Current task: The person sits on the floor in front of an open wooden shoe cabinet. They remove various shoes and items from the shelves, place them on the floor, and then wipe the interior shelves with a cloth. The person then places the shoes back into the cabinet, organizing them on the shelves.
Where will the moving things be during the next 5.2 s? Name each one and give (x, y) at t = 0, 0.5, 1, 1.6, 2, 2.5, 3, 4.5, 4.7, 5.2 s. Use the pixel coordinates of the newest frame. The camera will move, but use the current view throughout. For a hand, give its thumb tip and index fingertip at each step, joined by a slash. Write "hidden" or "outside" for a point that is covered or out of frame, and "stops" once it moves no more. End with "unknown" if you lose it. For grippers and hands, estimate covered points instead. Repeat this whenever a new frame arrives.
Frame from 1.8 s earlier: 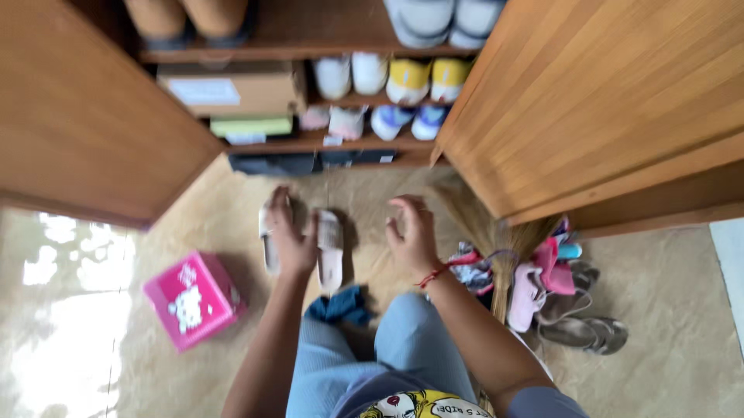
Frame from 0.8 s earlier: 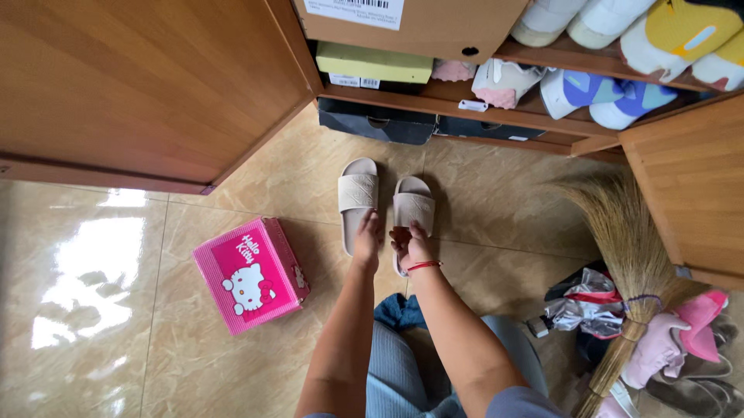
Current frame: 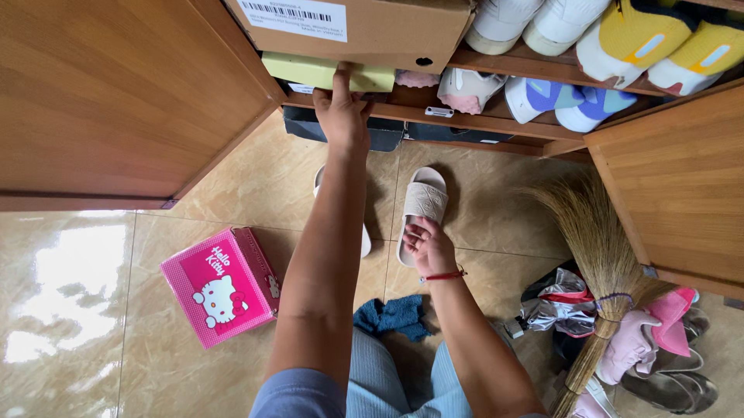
light green figlia shoebox: (328, 74) (338, 70) (343, 89) (340, 134) (323, 244) (236, 259) (216, 259) stops
beige slide sandal: (423, 209) (423, 209) (423, 209) (423, 209) (423, 209) (423, 209) (412, 213) (239, 256) stops
left hand: (342, 66)/(341, 77) (320, 89)/(293, 74) (325, 120)/(280, 93) (311, 214)/(282, 206) (297, 324)/(280, 305) (242, 335)/(228, 328) (345, 257)/(305, 245) (316, 327)/(255, 326) (425, 329)/(379, 297) (537, 343)/(533, 304)
right hand: (427, 220)/(419, 220) (377, 97)/(396, 77) (375, 129)/(390, 106) (378, 209)/(382, 195) (349, 329)/(365, 286) (287, 308)/(294, 278) (395, 240)/(438, 229) (354, 318)/(360, 287) (454, 322)/(470, 303) (550, 347)/(580, 348)

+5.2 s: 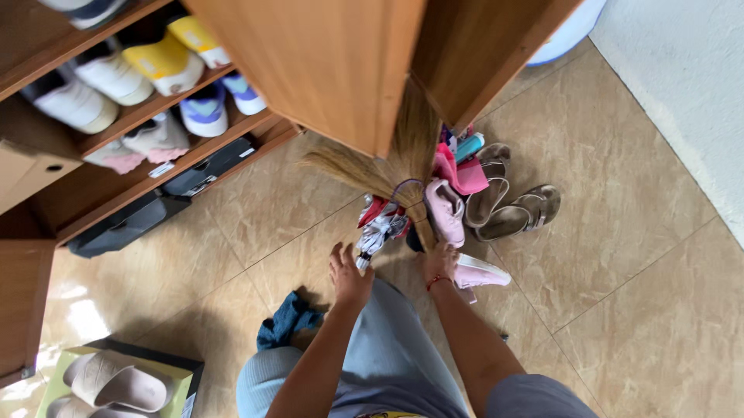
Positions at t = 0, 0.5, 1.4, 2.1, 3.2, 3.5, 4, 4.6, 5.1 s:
pink strap sneaker: (445, 211) (450, 193) (330, 316) outside outside outside (219, 411) (186, 386) (298, 353)
left hand: (372, 267)/(350, 241) (430, 236)/(429, 219) (307, 342)/(302, 326) outside/(211, 414) outside/(206, 412) outside/(207, 416) (204, 417)/(198, 405) (187, 387)/(172, 379) (255, 384)/(247, 384)
right hand: (418, 254)/(439, 238) (446, 211)/(456, 194) (336, 291)/(323, 278) (234, 413)/outside outside/(213, 398) outside/(217, 401) outside outside (270, 305)/(276, 291)

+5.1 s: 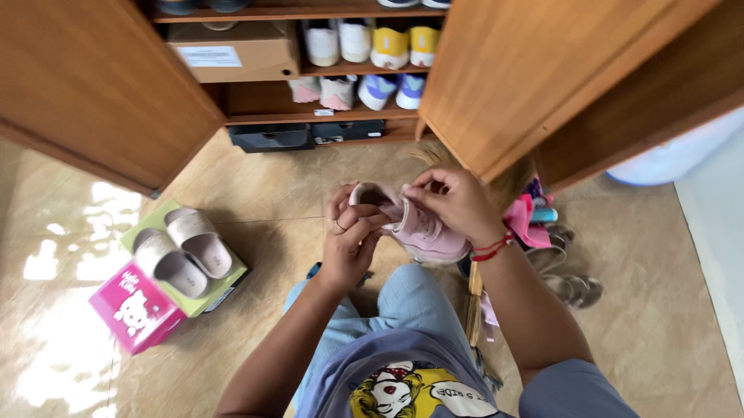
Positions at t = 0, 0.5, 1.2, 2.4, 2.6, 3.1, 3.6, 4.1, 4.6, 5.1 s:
pink strap sneaker: (413, 225) (479, 247) (443, 258) (336, 224) (326, 219) (328, 215) (318, 213) (323, 221) stops
pink strap sneaker: (488, 310) (488, 310) (528, 305) (359, 212) (354, 214) (361, 224) (341, 210) (354, 222) (359, 226) (359, 228)
left hand: (383, 228)/(390, 217) (465, 248)/(469, 241) (435, 259)/(436, 250) (361, 250)/(350, 241) (353, 248)/(341, 240) (351, 247)/(337, 237) (341, 232)/(325, 222) (355, 250)/(350, 240) (355, 238)/(353, 239) (359, 240)/(355, 245)
right hand: (411, 189)/(414, 186) (497, 289)/(501, 286) (517, 300)/(521, 312) (376, 237)/(377, 218) (383, 232)/(386, 220) (389, 256)/(389, 242) (384, 224)/(383, 218) (379, 220)/(378, 218) (367, 234)/(366, 232) (368, 226)/(368, 223)

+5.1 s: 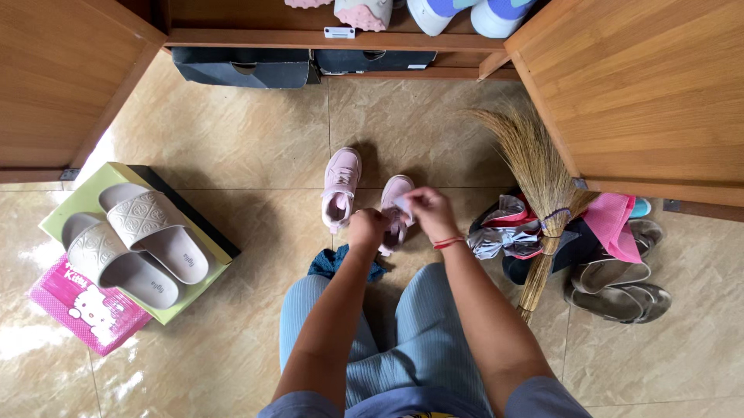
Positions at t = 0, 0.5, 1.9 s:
right hand: (407, 201)/(406, 197) (390, 209)/(391, 206) (395, 216)/(407, 207)

